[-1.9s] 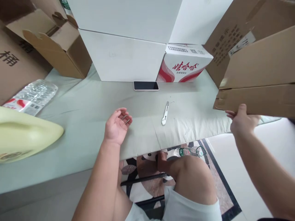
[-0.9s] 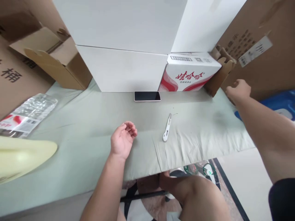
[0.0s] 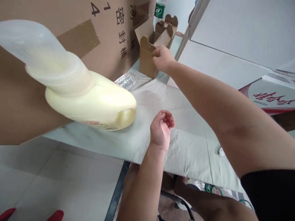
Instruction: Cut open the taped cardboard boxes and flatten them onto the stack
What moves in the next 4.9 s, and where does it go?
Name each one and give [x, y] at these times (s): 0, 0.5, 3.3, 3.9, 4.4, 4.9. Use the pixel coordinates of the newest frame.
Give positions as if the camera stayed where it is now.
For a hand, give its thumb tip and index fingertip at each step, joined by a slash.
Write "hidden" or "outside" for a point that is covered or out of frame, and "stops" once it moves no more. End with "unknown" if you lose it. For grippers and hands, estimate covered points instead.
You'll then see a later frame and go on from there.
taped brown cardboard box: [151, 54] [190, 123] [226, 140] stops
white utility knife: [222, 150] [222, 150] [222, 150] [227, 138] [247, 150] outside
left hand: [165, 114]/[169, 117] [164, 127]/[158, 117] unknown
right hand: [156, 61]/[154, 60] [255, 147]/[242, 152] [269, 172]/[240, 146] [228, 147]/[224, 137] [248, 158]/[244, 148] outside

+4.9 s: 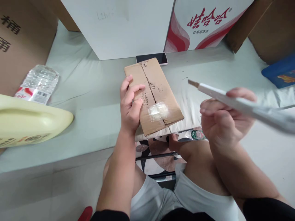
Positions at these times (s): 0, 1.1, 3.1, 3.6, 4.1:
taped brown cardboard box: [153, 96] [155, 96] [158, 97] [160, 96] hidden
white utility knife: [244, 106] [196, 134] hidden [234, 158] [193, 96]
left hand: [141, 97]/[145, 89] [144, 99]/[147, 90] [147, 98]/[149, 91] [145, 99]/[145, 83] unknown
right hand: [221, 112]/[222, 100] [184, 129]/[187, 131] unknown

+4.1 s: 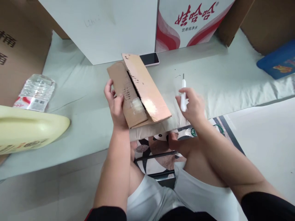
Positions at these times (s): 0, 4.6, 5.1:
white utility knife: [183, 94] [176, 93] [176, 93]
right hand: [178, 97]/[178, 92] [232, 27]/[243, 18] unknown

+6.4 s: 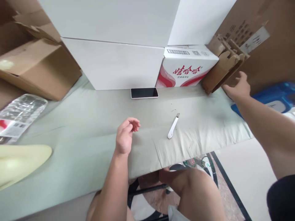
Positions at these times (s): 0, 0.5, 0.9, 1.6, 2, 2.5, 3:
taped brown cardboard box with tabs: [41, 69] [41, 69] [51, 71] [117, 146] [122, 143] [121, 147] [138, 134]
left hand: [131, 124]/[136, 123] [75, 149]/[91, 144] [43, 160]/[62, 154] [72, 145]/[82, 131] [73, 148]/[90, 130] [30, 178]/[66, 152] [46, 167]/[44, 146]
right hand: [221, 87]/[237, 72] [101, 94]/[95, 94] [28, 91]/[18, 88] [156, 188]/[151, 194] [161, 180]/[154, 184] [167, 181]/[159, 192] [165, 162]/[170, 157]

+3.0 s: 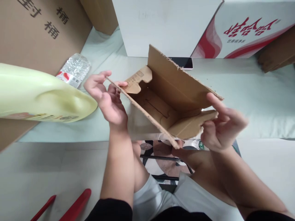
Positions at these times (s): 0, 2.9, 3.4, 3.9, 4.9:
taped brown cardboard box with tabs: [166, 101] [165, 94] [168, 93] [170, 92] [173, 93]
white utility knife: hidden [215, 88] [225, 104] [223, 113] [218, 135]
left hand: [106, 95]/[103, 79] [158, 98]/[157, 83] unknown
right hand: [200, 123]/[217, 112] [207, 105]/[204, 96] [223, 114]/[213, 100] unknown

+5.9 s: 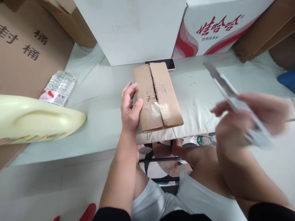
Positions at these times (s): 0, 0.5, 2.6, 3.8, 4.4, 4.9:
taped brown cardboard box with tabs: [158, 96] [146, 93] [156, 88] [160, 110] [150, 81] [165, 84]
white utility knife: [237, 103] [185, 95] hidden hidden hidden hidden
left hand: [141, 100]/[136, 86] [126, 94]/[125, 87] [132, 104]/[118, 83] unknown
right hand: [220, 104]/[216, 94] [188, 105]/[183, 93] [183, 103]/[194, 84] [210, 94]/[203, 88] [178, 110]/[190, 84] [196, 97]/[195, 81]

